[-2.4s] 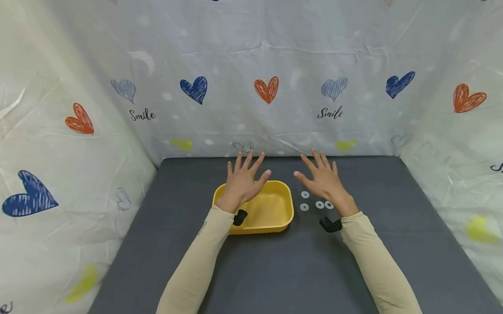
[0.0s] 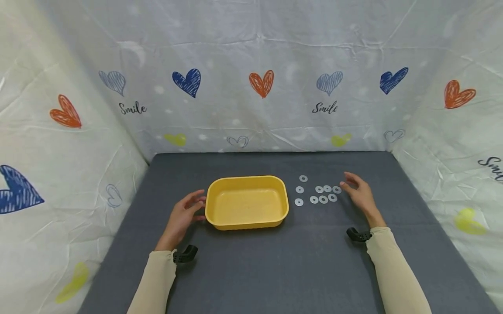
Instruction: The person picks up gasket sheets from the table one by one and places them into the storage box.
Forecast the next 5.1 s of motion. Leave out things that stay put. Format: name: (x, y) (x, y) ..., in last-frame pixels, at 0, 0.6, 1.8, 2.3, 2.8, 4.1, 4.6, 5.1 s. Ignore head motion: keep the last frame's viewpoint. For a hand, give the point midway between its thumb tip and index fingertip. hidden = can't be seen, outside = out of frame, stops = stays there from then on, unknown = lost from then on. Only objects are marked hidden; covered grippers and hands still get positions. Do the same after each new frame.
small silver ring gasket: (336, 189) (336, 189) (336, 189) (338, 188) (340, 188) (319, 184) (301, 184) (285, 183)
right hand: (326, 177) (324, 181) (321, 187) (324, 186) (325, 185) (304, 180) (287, 180) (271, 179)

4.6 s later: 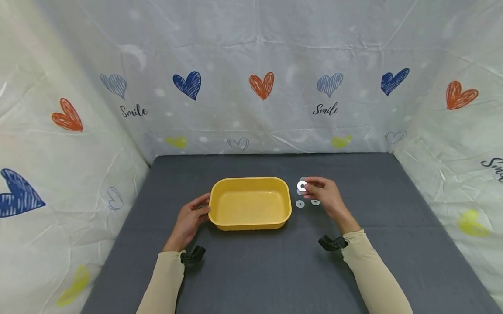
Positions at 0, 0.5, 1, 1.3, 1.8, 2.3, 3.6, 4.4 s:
small silver ring gasket: (302, 186) (286, 185) (266, 184) (255, 185) (242, 187) (234, 189) (227, 201) (227, 201)
right hand: (288, 182) (272, 181) (255, 181) (244, 182) (231, 183) (222, 185) (218, 194) (233, 189)

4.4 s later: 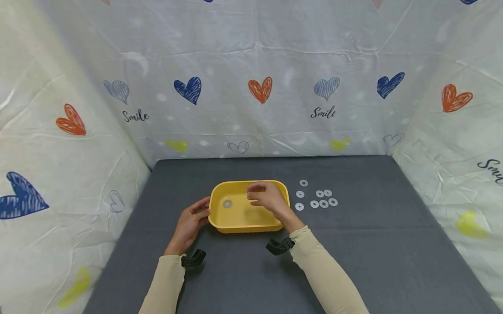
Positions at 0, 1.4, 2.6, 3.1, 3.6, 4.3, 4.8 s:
right hand: (233, 191) (296, 185) (318, 196) (317, 200) (316, 199) (320, 201) (323, 196)

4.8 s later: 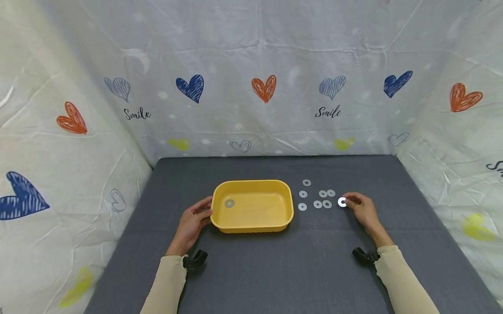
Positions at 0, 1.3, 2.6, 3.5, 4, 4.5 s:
small silver ring gasket: (343, 201) (322, 191) (286, 188) (263, 188) (253, 190) (245, 192)
right hand: (326, 197) (307, 187) (273, 184) (251, 185) (241, 187) (233, 189)

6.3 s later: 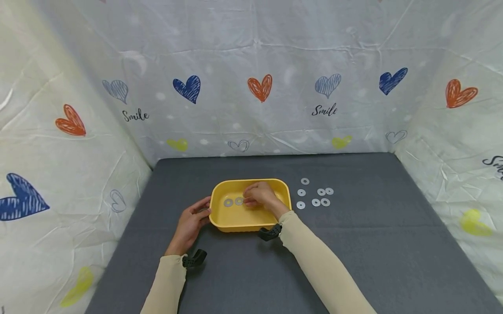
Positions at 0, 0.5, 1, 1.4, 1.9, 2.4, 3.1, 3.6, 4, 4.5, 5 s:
right hand: (229, 192) (231, 188) (240, 188) (256, 188) (276, 187) (291, 188) (306, 189) (314, 188) stops

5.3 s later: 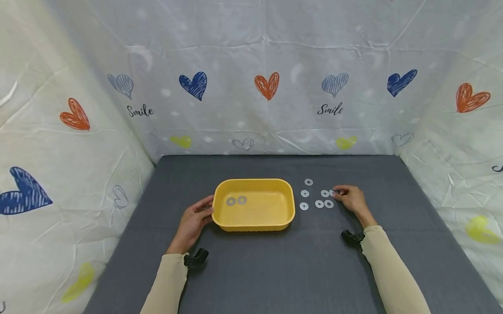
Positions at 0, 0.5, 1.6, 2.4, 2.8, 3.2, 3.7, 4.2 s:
small silver ring gasket: (333, 193) (335, 193) (333, 192) (319, 191) (316, 190) (311, 190) (302, 189) (287, 188)
right hand: (317, 190) (319, 192) (317, 190) (304, 188) (299, 186) (297, 188) (287, 186) (272, 185)

